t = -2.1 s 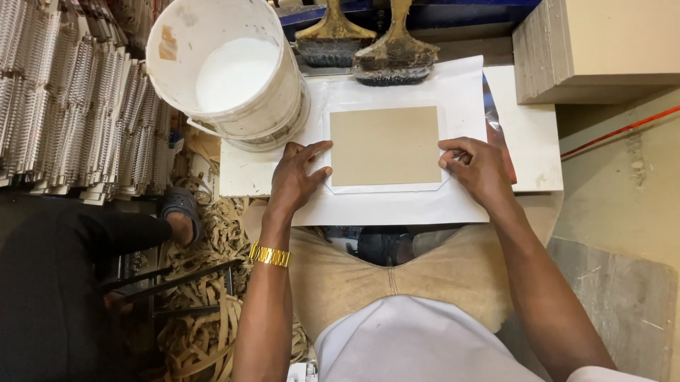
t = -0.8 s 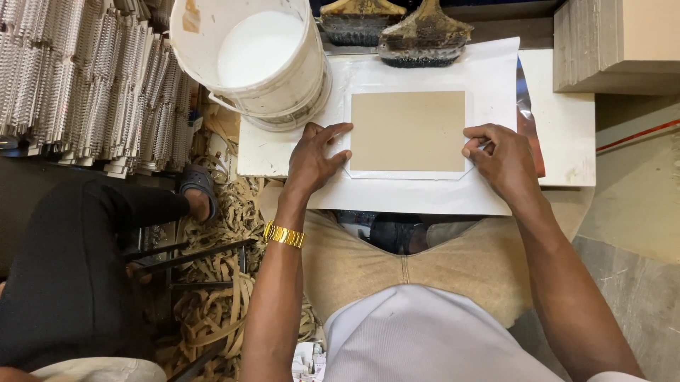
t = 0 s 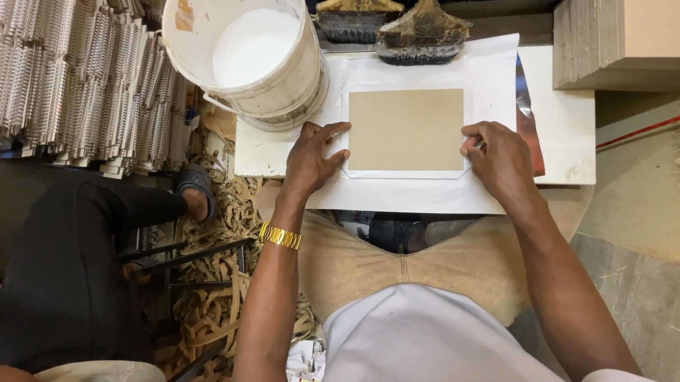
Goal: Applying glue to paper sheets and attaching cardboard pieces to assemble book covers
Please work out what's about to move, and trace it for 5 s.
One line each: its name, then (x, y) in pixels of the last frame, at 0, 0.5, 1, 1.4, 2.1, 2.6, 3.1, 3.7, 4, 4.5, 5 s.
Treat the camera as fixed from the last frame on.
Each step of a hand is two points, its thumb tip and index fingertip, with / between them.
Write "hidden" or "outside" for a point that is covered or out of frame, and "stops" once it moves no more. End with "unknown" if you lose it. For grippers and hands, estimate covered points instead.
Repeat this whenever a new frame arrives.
left hand: (346, 154)/(349, 127) (346, 154)/(348, 128) (347, 154)/(349, 128) (345, 152)/(358, 132) (391, 164)/(394, 120) (377, 162)/(390, 139) (373, 183)/(383, 150) (373, 184)/(385, 152) (373, 185)/(385, 152) (373, 183)/(386, 150) (397, 186)/(388, 152)
right hand: (470, 152)/(465, 132) (469, 152)/(465, 133) (468, 152)/(465, 133) (455, 146)/(447, 141) (410, 162)/(402, 135) (393, 183)/(393, 160) (394, 182)/(392, 156) (415, 183)/(415, 162) (420, 176)/(415, 160) (429, 183)/(429, 163) (431, 181)/(431, 164)

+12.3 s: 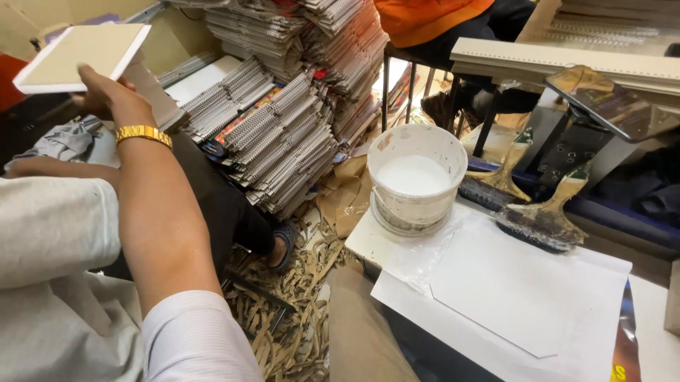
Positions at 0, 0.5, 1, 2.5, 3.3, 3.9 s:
wide glue brush with green-tipped wooden handle: (543, 216) (543, 216) (543, 216) (426, 162) (473, 169) (531, 277)
left hand: (85, 72)/(77, 88) (125, 102)/(119, 92) unknown

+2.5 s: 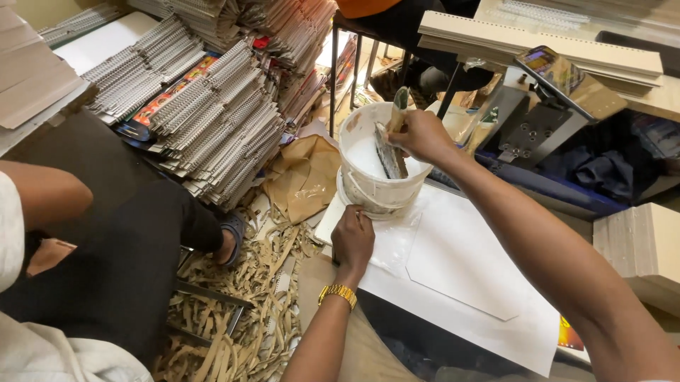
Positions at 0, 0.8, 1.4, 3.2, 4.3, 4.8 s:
wide glue brush with green-tipped wooden handle: (392, 141) (449, 148) (493, 246) (474, 262) (471, 251) (478, 243)
right hand: (387, 138)/(393, 137) (449, 144)/(456, 143) (493, 243)/(498, 226) (489, 250)/(475, 253) (476, 250)/(477, 243) (489, 244)/(488, 234)

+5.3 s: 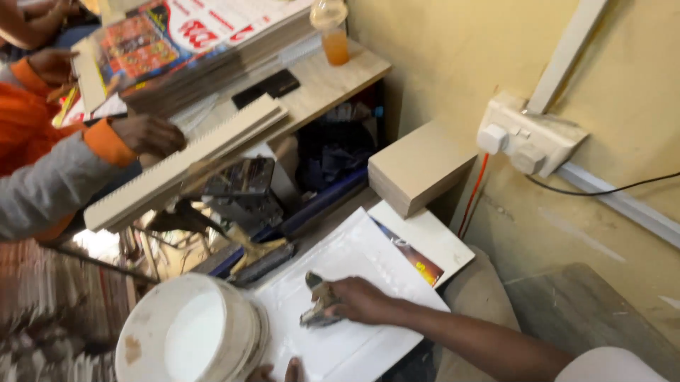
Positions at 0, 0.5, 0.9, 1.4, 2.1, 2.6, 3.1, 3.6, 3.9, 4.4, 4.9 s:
wide glue brush with green-tipped wooden handle: (323, 303) (302, 300) (290, 289) (380, 243) outside (334, 379) (337, 380) (311, 330) (296, 276) (368, 262) (382, 307)
left hand: (288, 358)/(265, 359) (301, 369)/(274, 380) (302, 369)/(274, 379) (301, 369)/(276, 381) (281, 374)/outside outside outside outside outside stops
right hand: (326, 313)/(319, 300) (296, 308)/(291, 291) (282, 296)/(283, 279) (369, 246)/(378, 233) outside outside (344, 381)/(330, 380) (306, 346)/(296, 313) (286, 280)/(294, 261) (362, 259)/(379, 247) (385, 309)/(380, 301)

